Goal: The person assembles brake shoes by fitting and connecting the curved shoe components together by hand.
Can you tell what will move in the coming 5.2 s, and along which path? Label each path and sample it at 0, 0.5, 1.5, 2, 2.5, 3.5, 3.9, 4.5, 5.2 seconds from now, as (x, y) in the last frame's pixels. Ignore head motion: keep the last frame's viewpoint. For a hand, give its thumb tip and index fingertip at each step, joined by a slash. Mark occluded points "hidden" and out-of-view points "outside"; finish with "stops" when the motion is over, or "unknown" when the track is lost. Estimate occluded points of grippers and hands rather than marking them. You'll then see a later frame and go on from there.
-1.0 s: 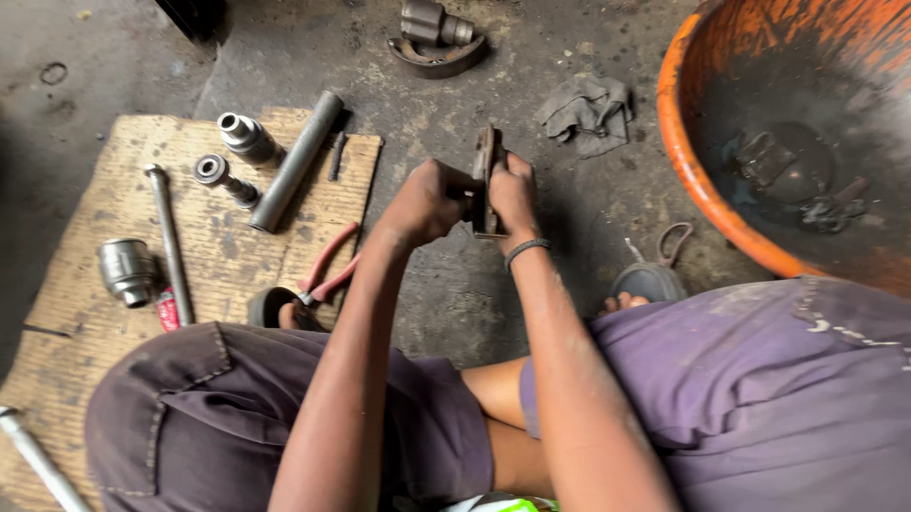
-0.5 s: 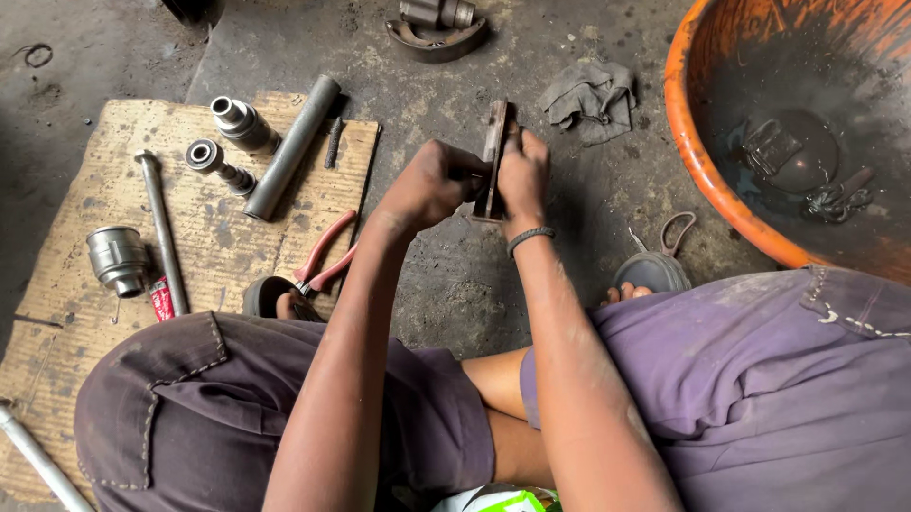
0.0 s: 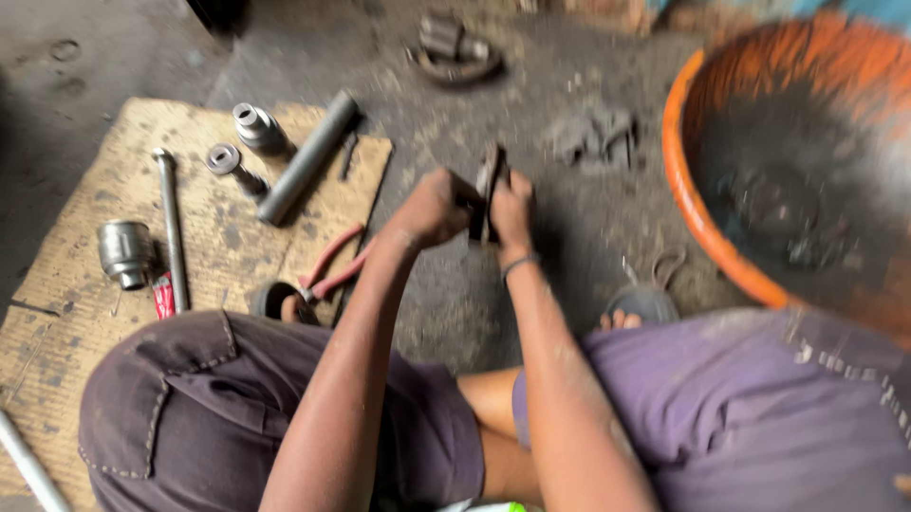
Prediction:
curved metal brake shoe: (487, 192) (502, 198) (523, 192) (531, 180) (542, 172) (530, 186) (529, 185) (535, 178) (522, 174)
left hand: (463, 213)/(483, 202) (474, 220)/(488, 210) (486, 235)/(504, 225) (494, 220)/(509, 201) (510, 231)/(507, 224) (508, 219)/(505, 210) (494, 231)/(495, 225) (497, 203)/(508, 181) (497, 211)/(505, 198)
right hand: (502, 166)/(487, 177) (512, 173)/(497, 180) (548, 165)/(536, 159) (563, 154)/(558, 141) (568, 163)/(548, 157) (540, 175)/(534, 171) (539, 173)/(520, 179) (553, 175)/(530, 172) (539, 169)/(512, 177)

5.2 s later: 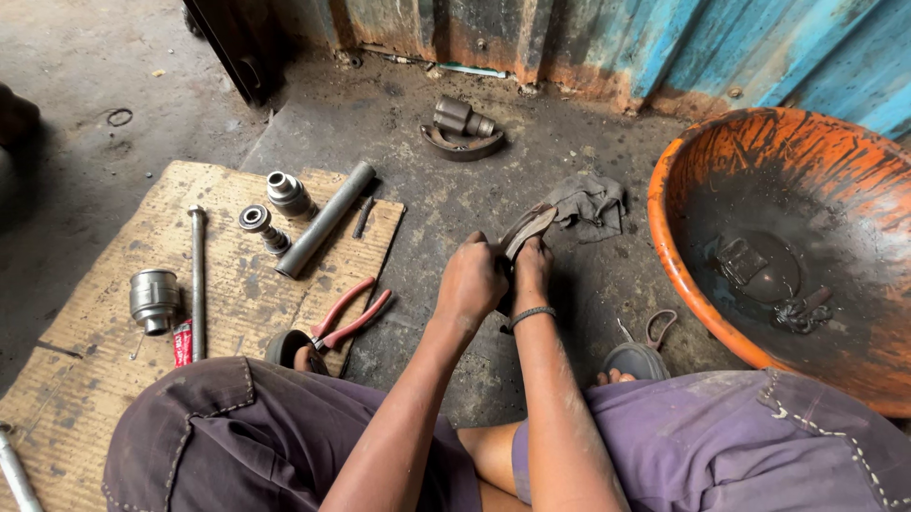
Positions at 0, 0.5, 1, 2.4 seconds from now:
left hand: (497, 269)/(505, 257) (495, 263)/(492, 256) (501, 275)/(499, 266) (492, 272)/(489, 267)
right hand: (537, 229)/(512, 236) (542, 228)/(517, 241) (532, 236)/(511, 248) (514, 236)/(481, 240)

